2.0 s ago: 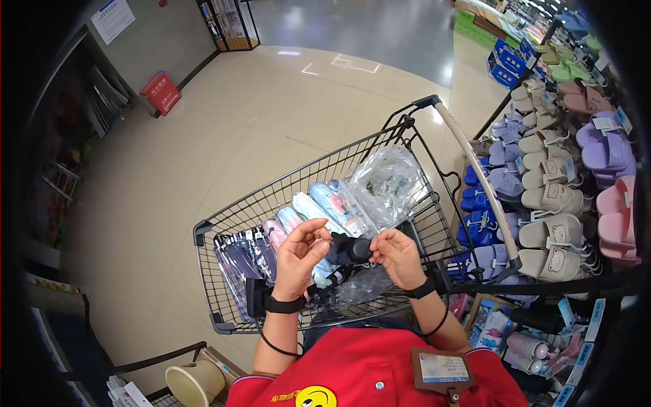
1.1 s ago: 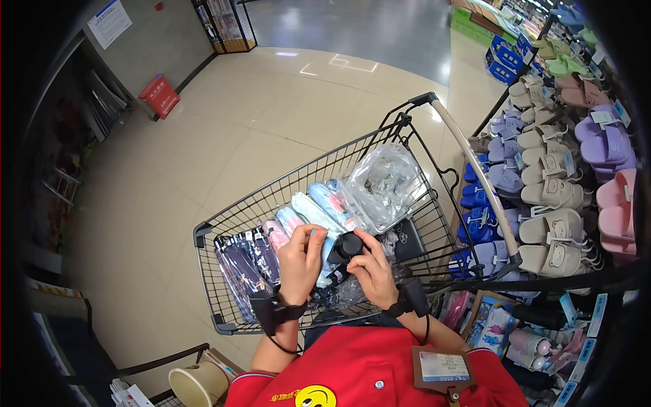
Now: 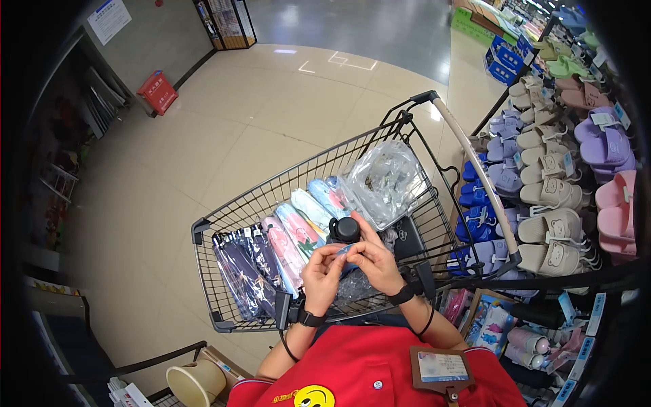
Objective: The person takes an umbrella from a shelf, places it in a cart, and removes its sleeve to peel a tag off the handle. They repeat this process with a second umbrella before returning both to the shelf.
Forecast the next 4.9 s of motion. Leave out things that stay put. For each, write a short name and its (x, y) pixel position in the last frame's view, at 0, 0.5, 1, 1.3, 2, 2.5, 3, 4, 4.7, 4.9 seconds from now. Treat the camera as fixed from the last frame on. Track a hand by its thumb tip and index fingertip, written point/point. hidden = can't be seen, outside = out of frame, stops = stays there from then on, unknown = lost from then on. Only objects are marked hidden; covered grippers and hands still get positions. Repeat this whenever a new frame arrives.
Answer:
navy floral folding umbrella: (344, 232) (348, 236) (348, 245) (350, 247) (358, 256) (352, 249) (350, 254) (351, 257) (351, 262) (351, 265)
blue hang tag: (344, 250) (355, 259) (362, 261) (364, 264) (383, 268) (362, 260) (356, 251) stops
left hand: (342, 257)/(338, 249) (336, 257)/(343, 250) (333, 237)/(357, 227) (341, 242)/(355, 235) (350, 238)/(358, 228) (349, 229)/(351, 221) (341, 226)/(344, 221) (340, 226)/(342, 221) (345, 236)/(348, 234) (343, 241)/(346, 239)
right hand: (350, 258)/(348, 256) (355, 255)/(356, 248) (360, 260)/(359, 253) (361, 263)/(360, 255) (378, 263)/(379, 255) (361, 256)/(363, 249) (351, 249)/(356, 242) stops

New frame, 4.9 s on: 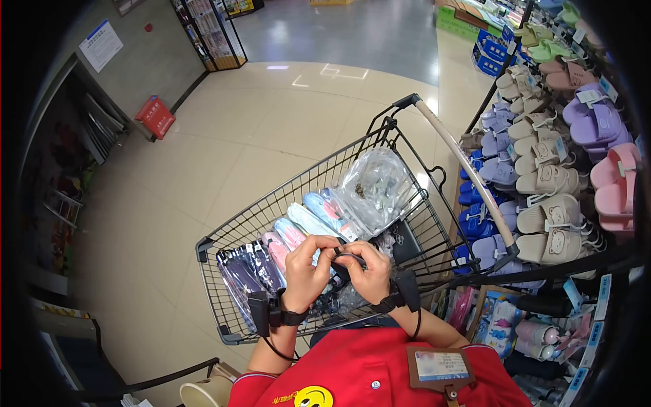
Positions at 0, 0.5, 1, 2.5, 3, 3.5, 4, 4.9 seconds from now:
navy floral folding umbrella: (340, 271) (336, 277) (335, 278) (305, 249) (303, 256) (314, 256) (327, 257) (323, 248)
blue hang tag: (349, 257) (345, 268) (344, 267) (304, 248) (305, 269) (323, 270) (337, 273) hidden
small white label: hidden hidden hidden hidden hidden (373, 233) (331, 251) (332, 250)
left hand: (331, 248)/(333, 246) (322, 253)/(320, 251) (327, 265)/(322, 266) (284, 255)/(279, 252) (287, 262)/(284, 258) (304, 263)/(304, 260) (318, 263)/(319, 262) (328, 260)/(315, 239)
right hand: (340, 257)/(347, 252) (335, 266)/(341, 265) (338, 263)/(342, 262) (412, 204)/(413, 206) (402, 211)/(404, 211) (379, 238)/(372, 227) (342, 255)/(337, 247) (340, 258)/(335, 245)

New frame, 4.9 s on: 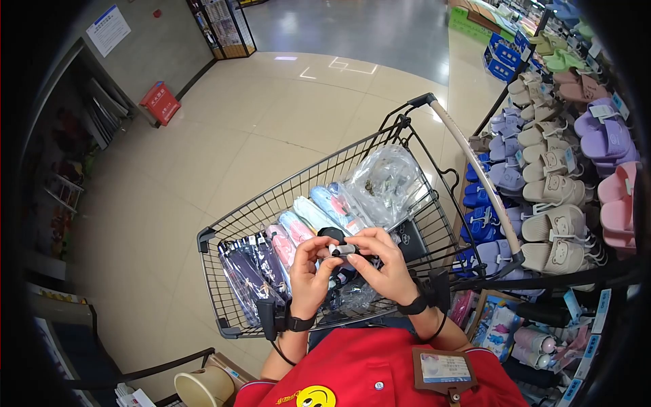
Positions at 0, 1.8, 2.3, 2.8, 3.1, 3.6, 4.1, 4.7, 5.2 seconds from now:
purple floral folding umbrella: (243, 275) (243, 275) (243, 275) (243, 275) (244, 269) (301, 253) (363, 268) (362, 280) (361, 285)
clear plastic umbrella wrapper: hidden hidden hidden hidden (242, 271) (297, 257) (359, 270) (357, 280) (357, 286)

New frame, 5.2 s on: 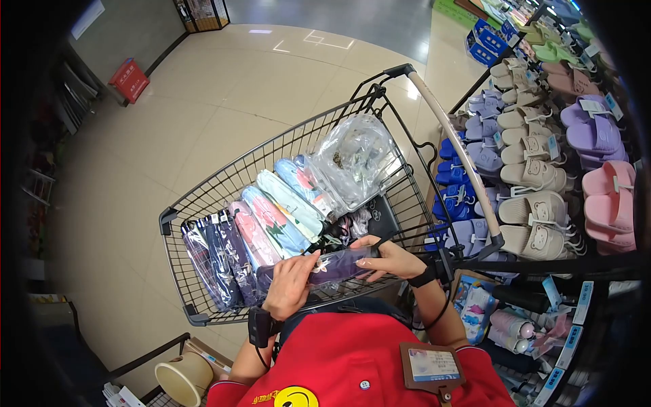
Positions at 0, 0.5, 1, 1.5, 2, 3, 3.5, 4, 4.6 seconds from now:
purple floral folding umbrella: (329, 268) (368, 266) (367, 261) (419, 252) (395, 239) (281, 227) (288, 230) (282, 220) (291, 224)
clear plastic umbrella wrapper: (324, 269) (359, 268) (353, 263) (310, 260) (324, 268) stops
left hand: (305, 286)/(316, 253) (328, 291)/(332, 253) (298, 280)/(285, 244) (268, 262)/(263, 252) (317, 287)/(310, 267) (296, 234)/(282, 226) (302, 235)/(290, 230) (297, 226)/(279, 215) (273, 228)/(278, 222)
right hand: (361, 262)/(354, 249) (400, 264)/(395, 237) (429, 250)/(433, 209) (484, 245)/(486, 226) (433, 241)/(443, 217) (341, 165)/(341, 163) (337, 161)/(339, 162) (341, 179)/(339, 185) (308, 238)/(305, 234)

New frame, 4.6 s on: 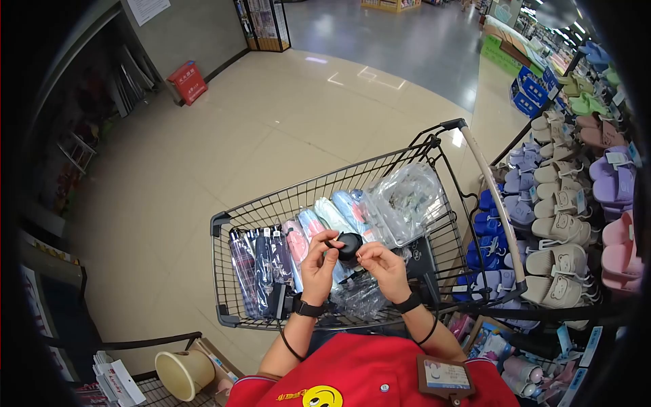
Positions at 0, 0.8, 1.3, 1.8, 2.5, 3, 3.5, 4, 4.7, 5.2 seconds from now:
purple floral folding umbrella: (349, 249) (351, 243) (365, 261) (389, 260) (385, 294) (405, 309) (401, 327) (397, 317) (401, 308) (411, 284)
left hand: (336, 249)/(341, 245) (333, 245)/(339, 246) (368, 274)/(360, 248) (375, 285)/(369, 263) (394, 299)/(399, 286) (406, 329)/(406, 303) (374, 354)/(375, 326) (371, 341)/(364, 317) (391, 336)/(407, 311) (340, 285)/(360, 288)
right hand: (365, 263)/(363, 259) (368, 272)/(369, 270) (380, 244)/(380, 242) (432, 218)/(430, 218) (427, 225)/(417, 228) (465, 255)/(455, 263) (482, 287)/(479, 287) (477, 268)/(467, 262) (460, 266)/(461, 248) (496, 235)/(495, 231)

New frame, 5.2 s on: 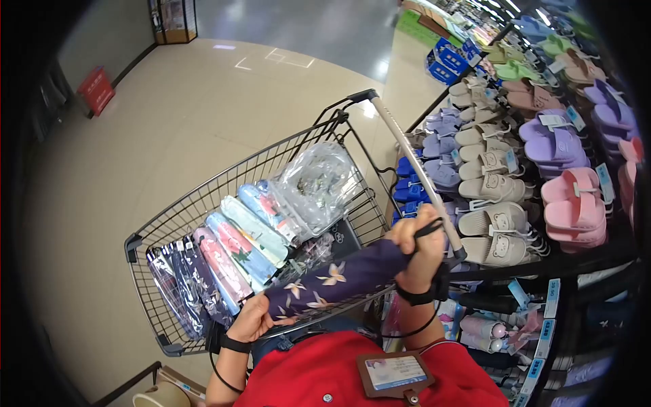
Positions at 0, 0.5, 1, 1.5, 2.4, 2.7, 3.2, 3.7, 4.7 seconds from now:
purple floral folding umbrella: (336, 282) (312, 279) (326, 303) (337, 315) (334, 300) (331, 305) (333, 310) (329, 295) (304, 283)
left hand: (262, 294)/(285, 290) (234, 286)/(249, 285) (245, 268)/(254, 269) (331, 312)/(328, 291) (293, 296)/(284, 279) (313, 304)/(306, 283) (322, 314)/(321, 291) (321, 314)/(313, 287) (298, 297)/(295, 295)
right hand: (425, 216)/(422, 210) (404, 228)/(398, 225) (439, 315)/(434, 308) (415, 342)/(419, 335) (436, 264)/(430, 258) (400, 266)/(393, 264) (416, 290)/(408, 286) (366, 243)/(358, 243) (312, 241)/(307, 239)

